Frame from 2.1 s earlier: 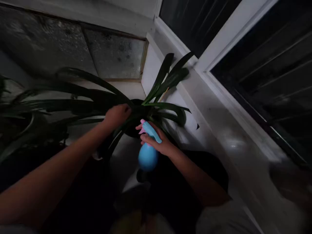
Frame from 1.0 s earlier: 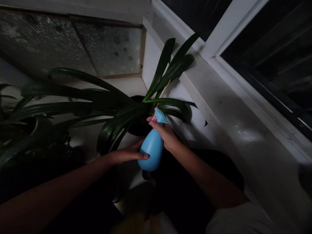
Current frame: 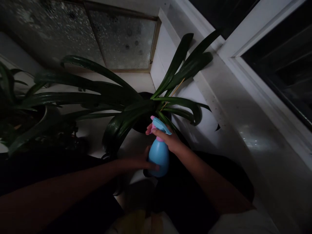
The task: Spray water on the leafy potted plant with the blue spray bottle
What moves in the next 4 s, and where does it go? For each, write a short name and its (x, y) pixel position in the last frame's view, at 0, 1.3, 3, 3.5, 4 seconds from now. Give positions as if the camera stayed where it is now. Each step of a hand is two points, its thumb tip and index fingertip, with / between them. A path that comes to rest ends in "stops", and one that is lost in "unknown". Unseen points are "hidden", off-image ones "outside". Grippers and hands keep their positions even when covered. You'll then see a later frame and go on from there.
blue spray bottle with pink trigger: (159, 150) (136, 141) (157, 138) (149, 138) (146, 143)
left hand: (161, 168)/(161, 145) (147, 146)/(137, 140) (164, 120)/(161, 121) unknown
right hand: (151, 129)/(147, 126) (115, 124)/(116, 126) (150, 128)/(152, 127) (142, 130)/(150, 127) (139, 134)/(145, 132)

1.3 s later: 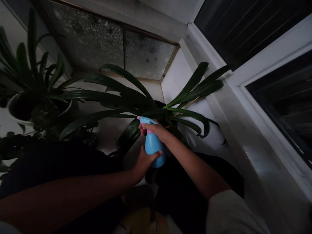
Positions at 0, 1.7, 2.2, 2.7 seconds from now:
blue spray bottle with pink trigger: (154, 143) (168, 143) (161, 142) (158, 147)
left hand: (162, 149)/(150, 143) (178, 129)/(174, 129) unknown
right hand: (141, 125)/(140, 127) (163, 133)/(164, 133) (157, 134)/(162, 133) (153, 138)/(157, 137)

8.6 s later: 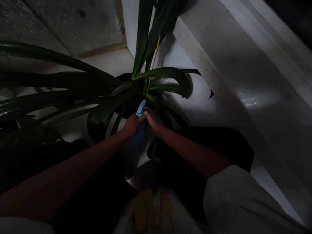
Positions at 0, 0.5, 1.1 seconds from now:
blue spray bottle with pink trigger: (140, 129) (150, 125) (159, 145)
left hand: (150, 112)/(144, 117) (157, 118)/(150, 109) (161, 158)/(148, 134)
right hand: (143, 111)/(141, 109) (147, 103)/(146, 104) (163, 108)/(151, 114)

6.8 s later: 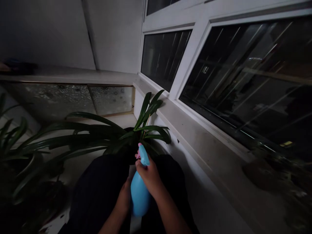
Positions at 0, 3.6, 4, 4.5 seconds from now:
blue spray bottle with pink trigger: (140, 183) (136, 196) stops
left hand: (132, 175)/(137, 182) (132, 170)/(135, 171) stops
right hand: (135, 164)/(135, 150) (124, 168)/(129, 167) stops

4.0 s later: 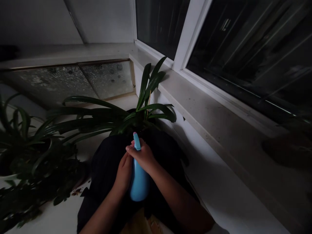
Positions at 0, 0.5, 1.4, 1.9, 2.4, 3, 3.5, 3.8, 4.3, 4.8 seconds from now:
left hand: (132, 150)/(137, 148) (133, 150)/(138, 148) (133, 151)/(137, 149) (133, 150)/(137, 148) (133, 150)/(138, 149) (134, 150)/(139, 148) (133, 150)/(139, 151) (132, 153)/(132, 146) (144, 162)/(140, 143) (144, 162)/(143, 150)
right hand: (125, 148)/(130, 145) (126, 147)/(131, 146) (125, 148)/(131, 145) (125, 147)/(131, 145) (126, 146)/(131, 143) (128, 146)/(132, 143) (130, 147)/(132, 144) (131, 150)/(131, 147) (133, 150)/(135, 142) (133, 154)/(136, 145)

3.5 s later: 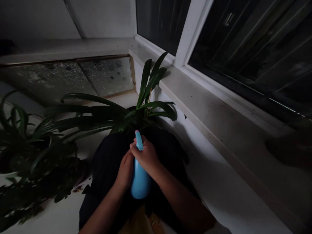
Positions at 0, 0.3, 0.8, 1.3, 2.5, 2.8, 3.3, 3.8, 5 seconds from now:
left hand: (134, 149)/(139, 150) (133, 152)/(133, 145) (145, 160)/(141, 141) (144, 161)/(144, 148) (142, 154)/(142, 149) (144, 153)/(142, 143) (144, 153)/(142, 148) (145, 152)/(143, 145) (144, 153)/(143, 149)
right hand: (130, 145)/(133, 143) (131, 149)/(132, 145) (133, 149)/(135, 140) (133, 152)/(136, 143) (136, 152)/(134, 151) (136, 149)/(131, 141) (136, 146)/(132, 134) (137, 144)/(137, 129) (138, 145)/(135, 132)

